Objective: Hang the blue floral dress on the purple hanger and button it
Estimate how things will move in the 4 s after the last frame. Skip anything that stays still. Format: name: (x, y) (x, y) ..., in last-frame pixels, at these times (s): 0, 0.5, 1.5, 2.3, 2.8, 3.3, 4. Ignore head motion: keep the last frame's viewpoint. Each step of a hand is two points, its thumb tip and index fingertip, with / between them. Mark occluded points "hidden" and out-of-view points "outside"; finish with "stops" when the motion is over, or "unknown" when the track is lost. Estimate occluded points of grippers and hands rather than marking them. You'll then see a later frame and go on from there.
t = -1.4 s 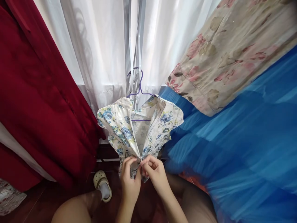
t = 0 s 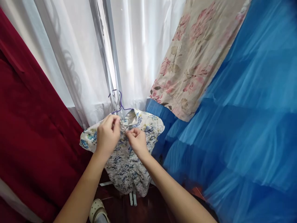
blue floral dress: (126, 152) (134, 150) (139, 167) (133, 210) (119, 189) (110, 168) (107, 158)
left hand: (117, 120)/(118, 121) (106, 149)/(106, 150) (144, 173)/(149, 168) outside/(135, 187) (86, 188)/(88, 189) (74, 150)/(81, 145) (63, 144)/(65, 142)
right hand: (127, 132)/(130, 137) (145, 147)/(147, 153) (136, 149)/(136, 166) outside (138, 142)/(133, 132) (133, 144)/(133, 139) (131, 144)/(131, 141)

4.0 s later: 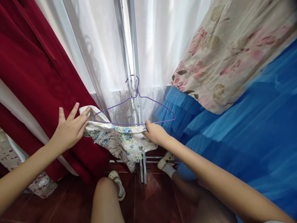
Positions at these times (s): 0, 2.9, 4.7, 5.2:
blue floral dress: (123, 140) (143, 138) hidden (127, 154)
purple wire hanger: (138, 98) (136, 99) hidden (129, 98)
left hand: (88, 122)/(90, 121) (108, 112)/(111, 111) unknown
right hand: (146, 131)/(147, 128) (178, 116)/(166, 118) unknown

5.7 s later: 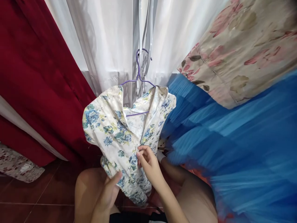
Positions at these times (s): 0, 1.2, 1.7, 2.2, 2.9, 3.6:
blue floral dress: (128, 141) (133, 125) (130, 125) (128, 124) (141, 122) (143, 143)
right hand: (140, 152)/(140, 151) (140, 160)/(144, 167) (138, 125)/(138, 130) (142, 97)/(142, 103) (138, 110)/(143, 117) (149, 155)/(148, 152)

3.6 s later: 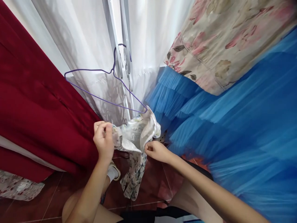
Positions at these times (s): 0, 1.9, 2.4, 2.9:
blue floral dress: (137, 142) (132, 126) (132, 128) (133, 129)
left hand: (111, 127)/(113, 129) (89, 123)/(89, 116) (103, 81)/(104, 79) (87, 96)/(85, 105)

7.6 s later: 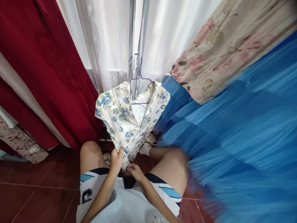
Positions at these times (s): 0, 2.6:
right hand: (126, 166)/(128, 169) (127, 153)/(127, 155)

